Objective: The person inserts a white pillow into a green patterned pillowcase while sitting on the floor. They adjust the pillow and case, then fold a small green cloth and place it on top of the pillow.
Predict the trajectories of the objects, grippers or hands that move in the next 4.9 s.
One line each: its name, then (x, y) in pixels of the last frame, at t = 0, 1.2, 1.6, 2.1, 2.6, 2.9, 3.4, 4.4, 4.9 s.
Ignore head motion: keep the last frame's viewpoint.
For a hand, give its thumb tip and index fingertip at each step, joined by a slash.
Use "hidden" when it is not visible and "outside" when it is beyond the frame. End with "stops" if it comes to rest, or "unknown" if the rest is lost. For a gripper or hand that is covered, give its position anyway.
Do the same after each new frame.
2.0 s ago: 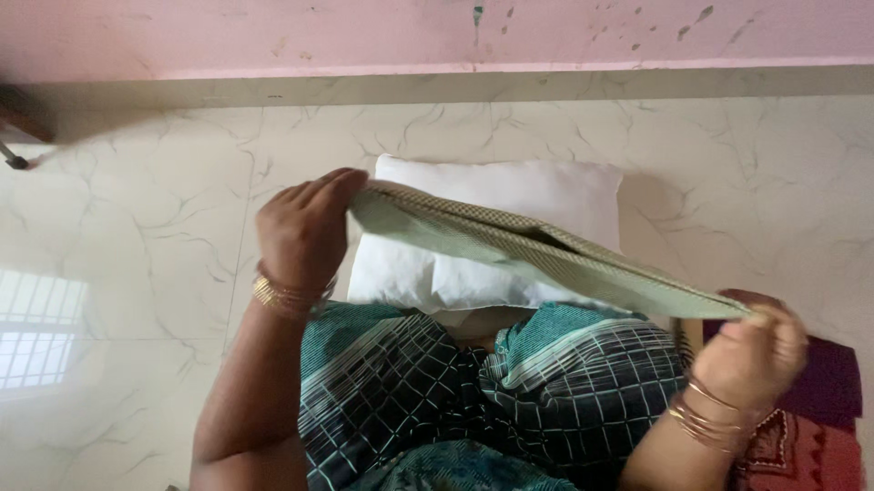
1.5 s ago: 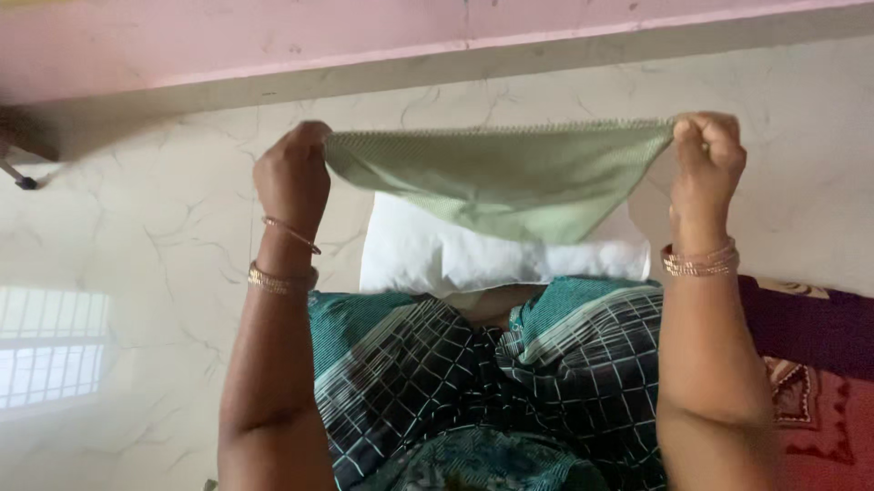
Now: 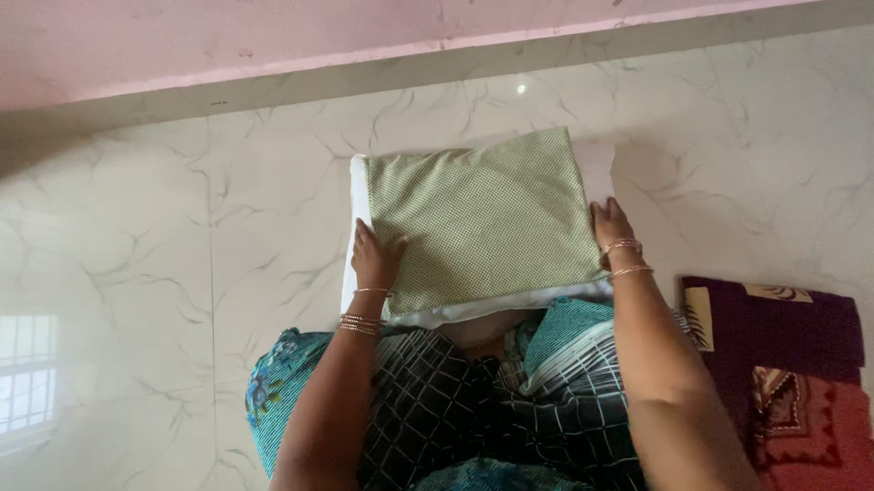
green checked pillowcase: (485, 225) (491, 233) (492, 237) (476, 224) (480, 219) (485, 216) (485, 211) (506, 214) (495, 223)
left hand: (409, 242)/(357, 220) (385, 237)/(383, 230) (366, 239)/(365, 242) (373, 240)/(344, 222) (382, 238)/(375, 237) (389, 244)/(363, 224) (406, 248)/(409, 235) (450, 263)/(435, 217) (456, 265)/(419, 214)
right hand: (594, 197)/(607, 190) (617, 217)/(613, 234) (619, 234)/(623, 241) (594, 210)/(620, 186) (583, 214)/(589, 213) (594, 213)/(619, 195) (555, 234)/(542, 209) (441, 255)/(435, 228) (586, 199)/(608, 189)

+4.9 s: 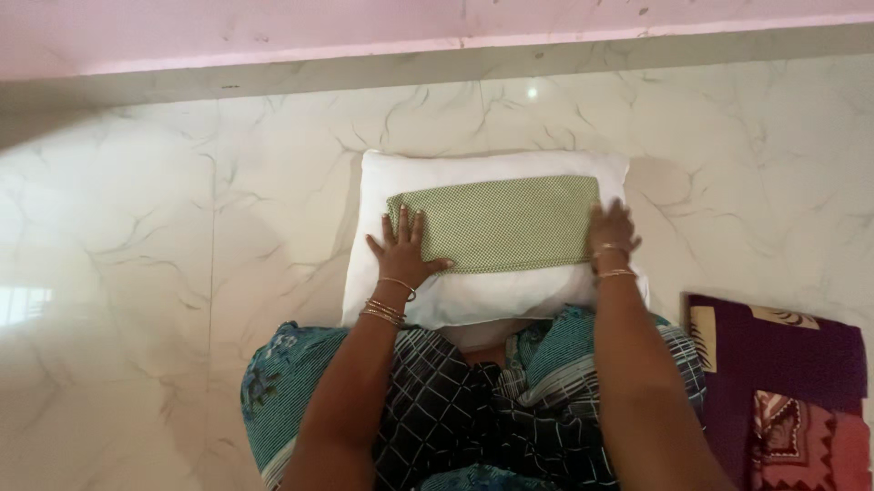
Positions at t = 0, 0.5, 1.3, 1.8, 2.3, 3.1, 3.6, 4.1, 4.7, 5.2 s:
green checked pillowcase: (496, 224) (486, 231) (485, 185) stops
white pillow: (494, 237) (494, 237) (464, 215) (477, 203) (476, 204) (422, 179) (418, 185) (446, 176) (465, 182) (473, 178)
left hand: (454, 265)/(419, 211) (481, 277)/(453, 227) (433, 252)/(389, 227) (395, 236)/(347, 255) (460, 250)/(428, 220) (453, 227)/(407, 214) (452, 241)/(405, 226) (447, 233)/(418, 205) (429, 235)/(390, 224) (372, 266)/(366, 244)
right hand: (589, 206)/(612, 197) (479, 256)/(499, 224) (465, 271)/(487, 233) (578, 220)/(610, 229) (487, 244)/(515, 217) (460, 288)/(464, 286) (532, 205)/(556, 201) (534, 237)/(549, 245) (481, 272)/(500, 247) (487, 293)/(483, 255)

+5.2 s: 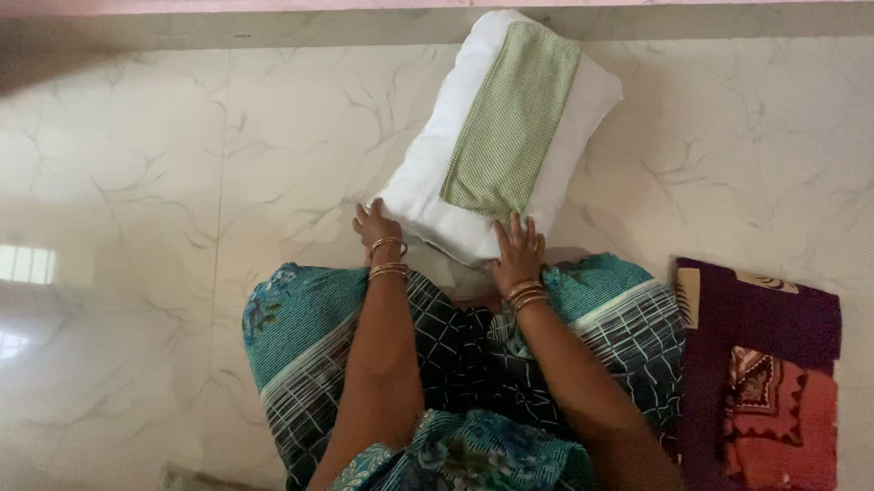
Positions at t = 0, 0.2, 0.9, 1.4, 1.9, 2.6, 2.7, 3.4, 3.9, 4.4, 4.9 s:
white pillow: (498, 139) (507, 143) (516, 152) (506, 157) (514, 159) (506, 149) (502, 151) (505, 179) (487, 190) (487, 188) (507, 199)
left hand: (385, 224)/(381, 202) (396, 219)/(398, 212) (436, 261)/(436, 250) (449, 288)/(447, 286) (450, 296)/(445, 295) (464, 248)/(462, 250) (467, 241)/(459, 235) (442, 194)/(409, 168) (456, 214)/(407, 178) (417, 188)/(367, 173) (468, 402)/(493, 378)
right hand: (498, 260)/(497, 221) (525, 253)/(537, 220) (452, 292)/(448, 262) (437, 249)/(425, 237) (440, 241)/(428, 233) (568, 210)/(595, 193) (552, 216)/(583, 208) (443, 261)/(444, 260) (586, 180)/(612, 180) (591, 190)/(603, 213) (523, 236)/(543, 198)

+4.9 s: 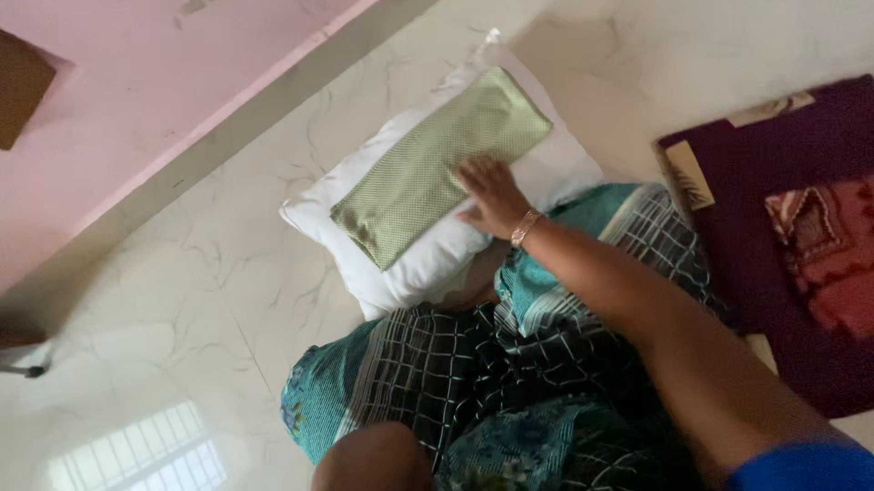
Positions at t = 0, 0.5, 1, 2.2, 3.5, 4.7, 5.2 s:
green checked pillowcase: (440, 164) (440, 164) (440, 164) (440, 164) (467, 161) (386, 217) (405, 207)
left hand: (428, 463)/(454, 413) outside/(462, 447) outside/(458, 458) (413, 281)/(405, 251) (398, 231)/(399, 231) (391, 220)/(397, 231) (399, 229)/(394, 234)
right hand: (462, 219)/(458, 174) (493, 162)/(510, 130) (502, 159)/(514, 128) (461, 179)/(478, 137) (583, 92)/(585, 87) (393, 272)/(383, 239) (449, 169)/(458, 132)

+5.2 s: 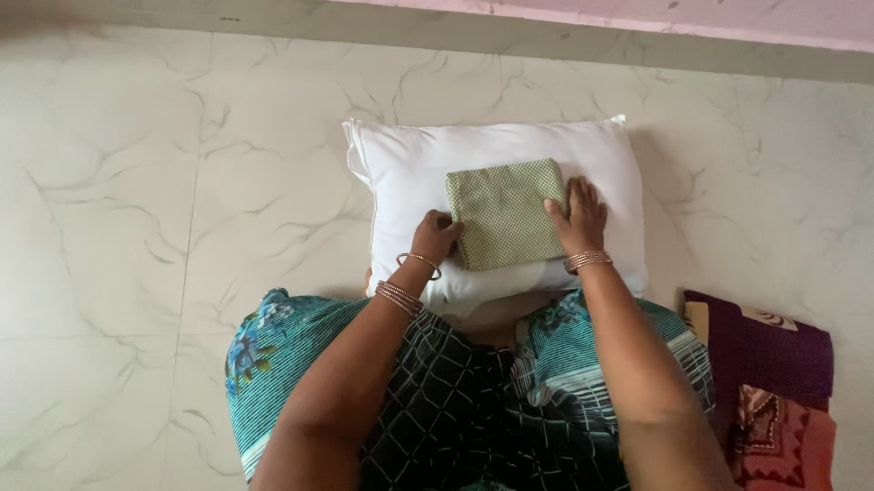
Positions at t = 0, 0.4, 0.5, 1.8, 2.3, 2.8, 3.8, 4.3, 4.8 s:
green checked pillowcase: (508, 214) (568, 187) (600, 165) (537, 186) stops
white pillow: (503, 211) (503, 211) (503, 211) (493, 187) (471, 181) (460, 178) (412, 163) (405, 161) (445, 177)
left hand: (461, 223)/(447, 222) (458, 213)/(450, 224) (458, 214)/(451, 225) (459, 237)/(435, 202) (442, 247)/(375, 187) (433, 209)/(364, 180) (447, 200)/(415, 164) (461, 222)/(418, 171) (461, 233)/(453, 193)
right hand: (543, 202)/(568, 177) (604, 189)/(630, 175) (616, 181)/(644, 168) (597, 187)/(624, 176) (574, 201)/(595, 193) (504, 213)/(528, 185) (452, 252)/(465, 220) (509, 213)/(531, 222) (489, 278)/(496, 291)

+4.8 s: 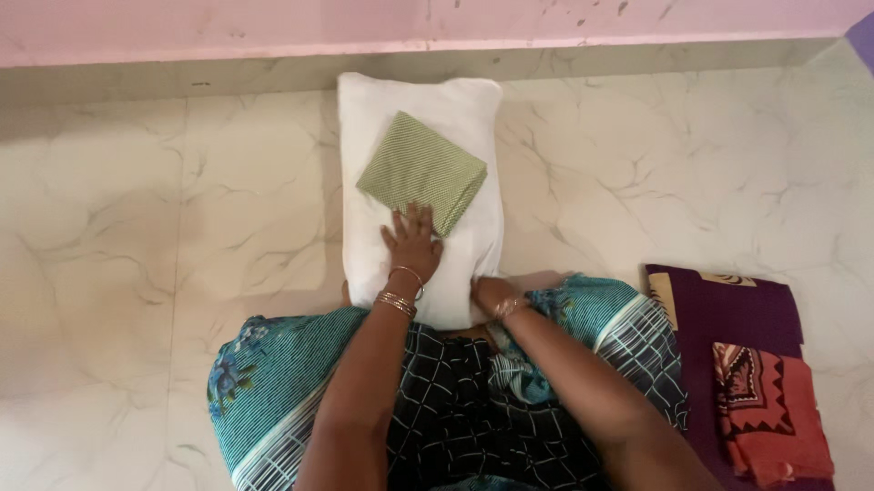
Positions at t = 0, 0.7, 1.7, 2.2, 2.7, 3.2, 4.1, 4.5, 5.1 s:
white pillow: (421, 199) (473, 186) (470, 205) (491, 218) (675, 231) (857, 397) (688, 396) stops
left hand: (438, 243)/(425, 207) (458, 247)/(430, 205) (419, 249)/(356, 253) (420, 270)/(388, 265) (434, 276)/(423, 260) (447, 279)/(433, 265) (278, 334)/(241, 317) outside outside
right hand: (470, 282)/(480, 295) (463, 206)/(477, 174) (470, 246)/(480, 251) (494, 247)/(499, 235) (634, 247)/(644, 233) (795, 411)/(785, 404) (598, 356)/(612, 316) (437, 295)/(439, 263) (432, 326)/(421, 306)

